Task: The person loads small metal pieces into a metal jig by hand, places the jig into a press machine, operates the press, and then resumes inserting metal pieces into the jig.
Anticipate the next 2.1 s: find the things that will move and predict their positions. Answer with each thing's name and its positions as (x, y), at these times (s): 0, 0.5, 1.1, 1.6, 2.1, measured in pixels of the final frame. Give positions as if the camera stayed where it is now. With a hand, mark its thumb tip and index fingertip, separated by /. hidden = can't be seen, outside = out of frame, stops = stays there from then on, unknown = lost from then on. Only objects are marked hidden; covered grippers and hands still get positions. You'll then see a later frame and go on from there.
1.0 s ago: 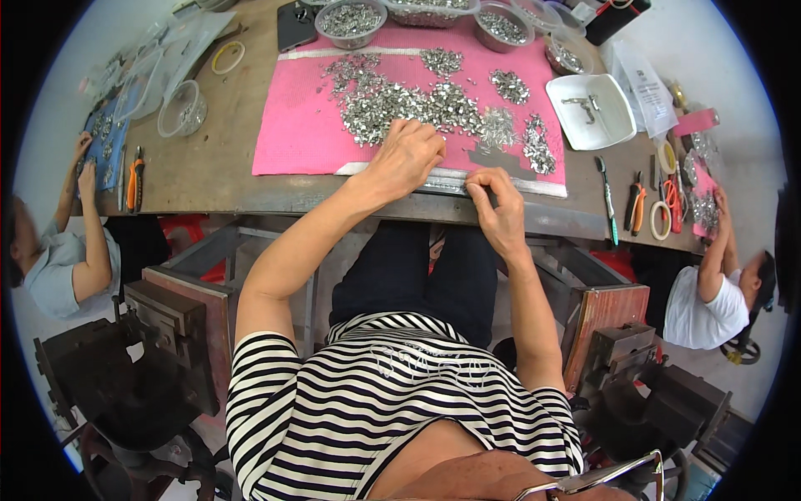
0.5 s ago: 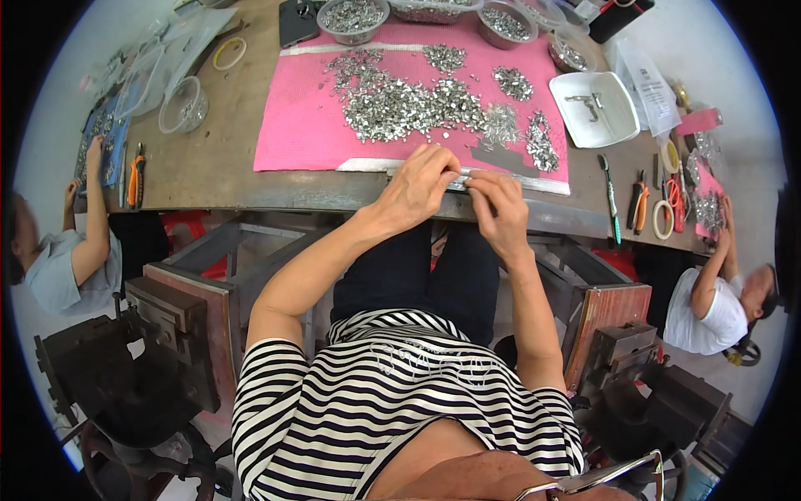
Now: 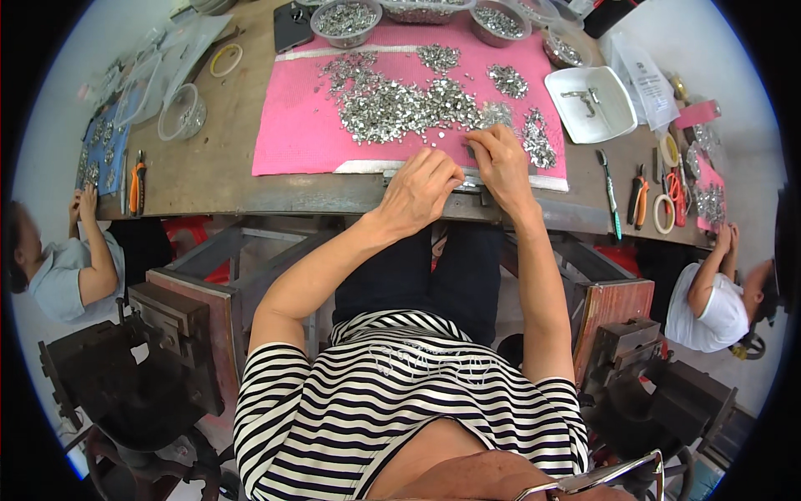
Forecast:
thin gray metal piece: (466, 138) (460, 143) (457, 180) (455, 179) hidden
left hand: (454, 182)/(453, 176) (455, 186)/(454, 180) (440, 191)/(448, 155) stops
right hand: (472, 144)/(470, 136) (463, 148)/(465, 140) (462, 183)/(465, 178) (460, 184)/(463, 178) (483, 140)/(483, 134)

